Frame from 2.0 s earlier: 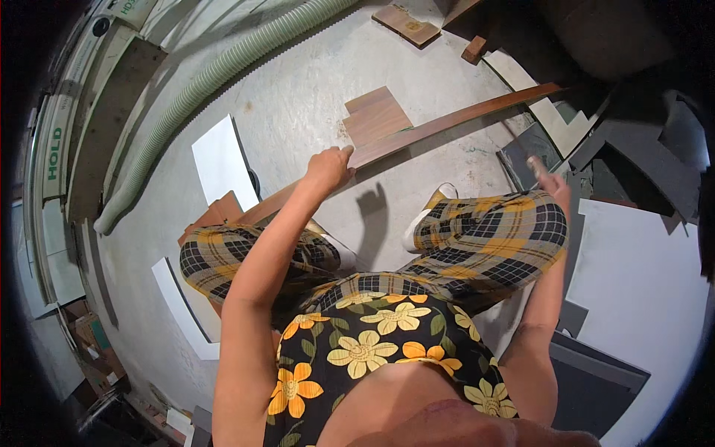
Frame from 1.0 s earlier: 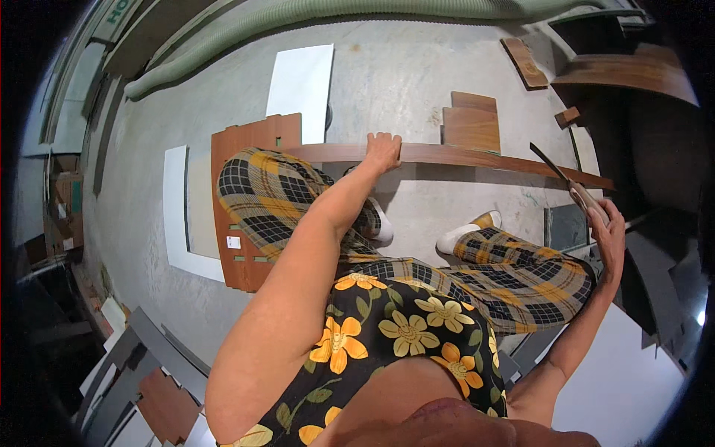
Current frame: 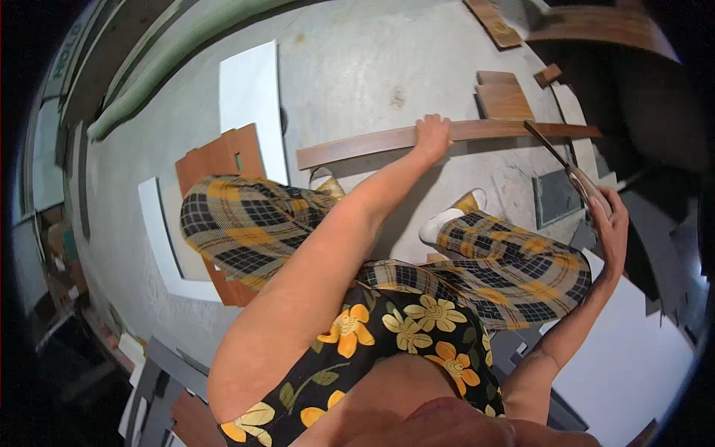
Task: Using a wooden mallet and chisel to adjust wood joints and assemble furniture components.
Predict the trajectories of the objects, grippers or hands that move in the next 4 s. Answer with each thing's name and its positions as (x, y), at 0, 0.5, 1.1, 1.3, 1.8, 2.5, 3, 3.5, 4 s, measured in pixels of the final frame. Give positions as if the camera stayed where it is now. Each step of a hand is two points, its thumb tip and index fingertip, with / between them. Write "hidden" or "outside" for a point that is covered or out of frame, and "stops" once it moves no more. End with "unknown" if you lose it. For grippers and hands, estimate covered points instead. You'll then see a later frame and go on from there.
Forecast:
long wooden rail with attached notched panel: (460, 131) (456, 128) (446, 124) (440, 124) (404, 106) (296, 125) (293, 146) (285, 163) (292, 170)
wood-handled chisel: (573, 173) (579, 168) (569, 176) (572, 178) (572, 178) (624, 155) (481, 116) (463, 119) (403, 136)
left hand: (450, 143)/(444, 127) (418, 145)/(417, 128) (385, 143)/(388, 119) (381, 143)/(384, 119) (341, 127)/(323, 114) (194, 178)/(184, 167) (195, 198)/(191, 187) (186, 226)/(182, 219) (163, 280)/(159, 272)
right hand: (594, 198)/(596, 194) (597, 198)/(596, 193) (584, 200)/(585, 195) (585, 198)/(587, 197) (588, 197)/(588, 196) (624, 182)/(614, 169) (465, 124)/(466, 126) (438, 117)/(437, 118) (368, 141)/(369, 143)

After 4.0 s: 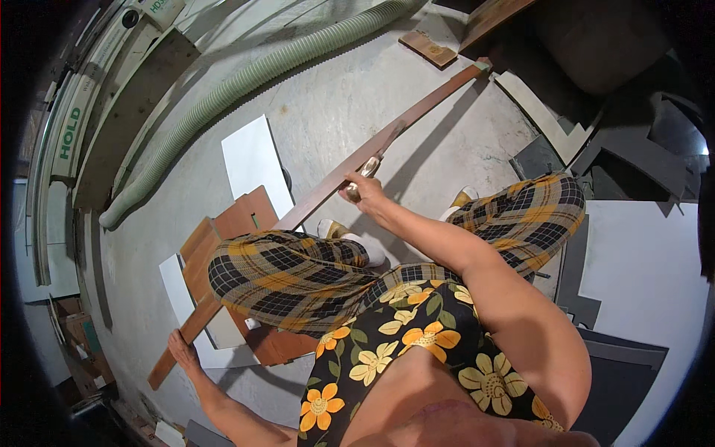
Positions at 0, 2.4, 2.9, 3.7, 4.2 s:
long wooden rail with attached notched panel: (288, 221) (399, 128) (321, 257) stops
stack of brown slotted and white panels with grey rag: (248, 223) (248, 223) (260, 284) (267, 281) (254, 277)
left hand: (182, 339)/(177, 330) (341, 208)/(340, 204) (328, 316)/(334, 316) (332, 333)/(335, 326) (307, 333)/(313, 327)
right hand: (345, 174)/(347, 176) (386, 161)/(386, 162) (398, 180)/(397, 181) (396, 173)/(395, 173) (382, 169)/(381, 169)

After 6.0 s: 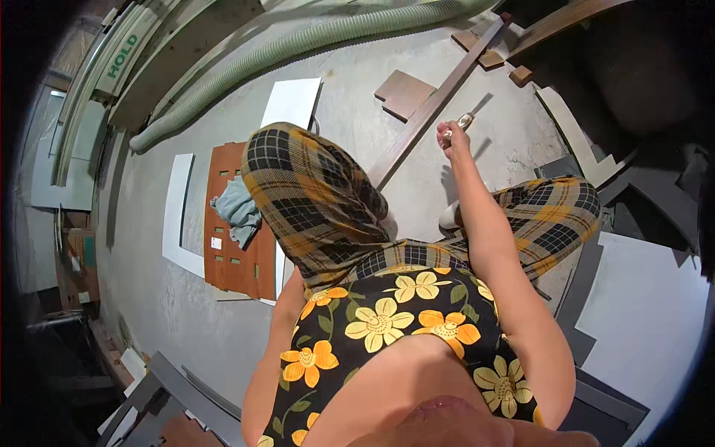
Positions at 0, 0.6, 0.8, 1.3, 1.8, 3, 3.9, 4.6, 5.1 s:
long wooden rail with attached notched panel: (418, 124) (434, 108) (434, 108) (434, 108) (434, 108) (434, 108) (424, 122) (443, 139) (441, 121)
wood-handled chisel: (466, 121) (433, 120) (419, 122) (415, 117) (399, 129) (388, 109) (352, 106) (401, 105) (429, 107)
wooden block mallet: (521, 76) (521, 76) (521, 76) (521, 76) (521, 76) (512, 87) (495, 123) stops
left hand: (276, 212)/(273, 212) (247, 105)/(245, 113) (338, 92)/(326, 87) (410, 143)/(416, 117) (400, 132)/(396, 120) (397, 111)/(390, 107) (363, 104)/(358, 104) (409, 108)/(402, 106) (427, 113)/(430, 101)
right hand: (446, 122)/(444, 123) (420, 127)/(422, 133) (412, 124)/(414, 131) (407, 120)/(411, 128) (456, 83)/(457, 87) (485, 122)/(492, 119) (385, 167)/(421, 144) (410, 177)/(433, 161) (473, 142)/(494, 148)

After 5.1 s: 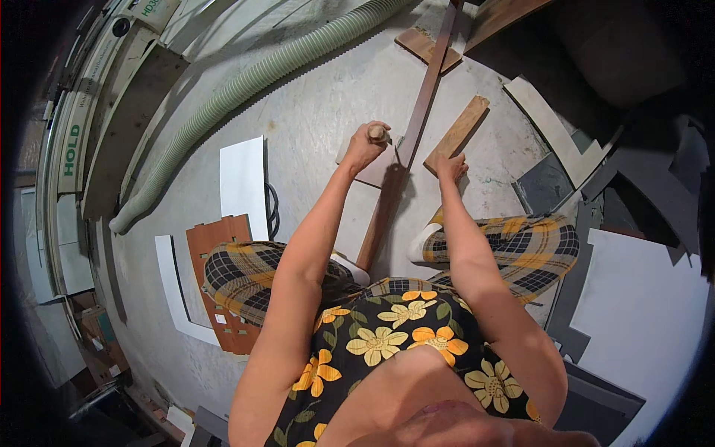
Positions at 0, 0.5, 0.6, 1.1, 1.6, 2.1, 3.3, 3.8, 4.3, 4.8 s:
wood-handled chisel: (382, 136) (384, 137) (389, 134) (395, 135) (409, 129) (418, 138) (421, 141) (424, 134) (422, 130) (422, 129)
wooden block mallet: (457, 135) (450, 134) (454, 133) (447, 149) (453, 153) (448, 139) (437, 156) (443, 149) (454, 147) (470, 143)
left hand: (381, 143)/(382, 130) (385, 146)/(390, 132) (390, 145)/(395, 131) (397, 143)/(400, 130) (408, 139)/(411, 126) (418, 145)/(420, 130) (427, 146)/(426, 133) (425, 137)/(423, 126) (423, 131)/(419, 122) (422, 132)/(419, 122)
right hand: (437, 154)/(460, 154) (423, 155)/(451, 153) (424, 154)/(453, 152) (427, 172)/(447, 172) (455, 147)/(451, 152) (453, 168)/(449, 161) (437, 190)/(444, 182) (442, 191)/(458, 173) (448, 189)/(474, 166) (458, 192)/(489, 165)

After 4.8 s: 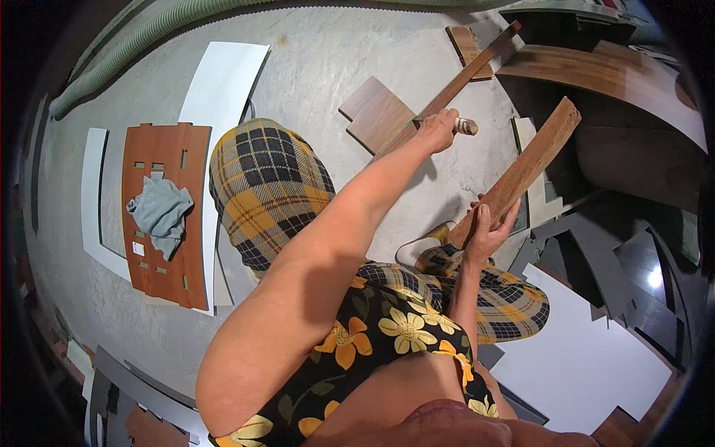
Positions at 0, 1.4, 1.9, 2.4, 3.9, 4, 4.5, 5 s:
wooden block mallet: (520, 174) (474, 161) (480, 159) (506, 168) (517, 160) (518, 160) (471, 161) (473, 163)
right hand: (483, 206)/(513, 195) (449, 188)/(483, 180) (454, 188)/(485, 180) (474, 191)/(505, 186) (476, 188)/(511, 183) (474, 188)/(510, 183) (449, 189)/(481, 177) (452, 190)/(477, 178)

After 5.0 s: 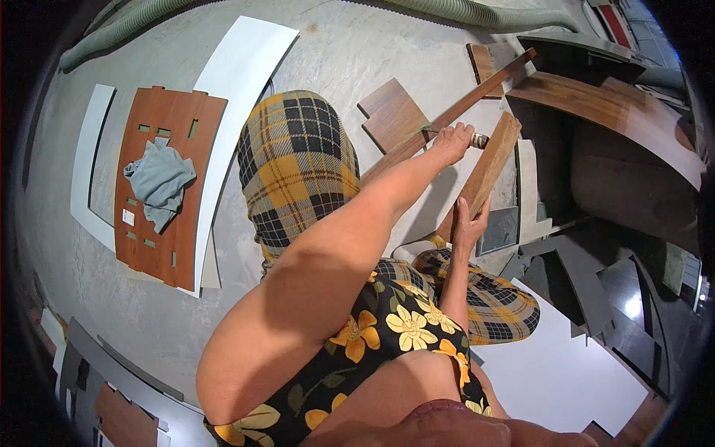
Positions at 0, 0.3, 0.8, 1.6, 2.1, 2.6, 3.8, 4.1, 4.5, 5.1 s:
wooden block mallet: (483, 177) (507, 180) (476, 174) (503, 181) (476, 176) (497, 179) (474, 176) (479, 177) (497, 180) (473, 175)
right hand: (461, 199)/(484, 191) (474, 203)/(505, 200) (453, 200)/(484, 191) (468, 204)/(500, 201) (453, 200)/(484, 191) (468, 202)/(498, 198) (450, 200)/(479, 191) (454, 202)/(483, 195) (466, 202)/(499, 198) (449, 201)/(476, 191)

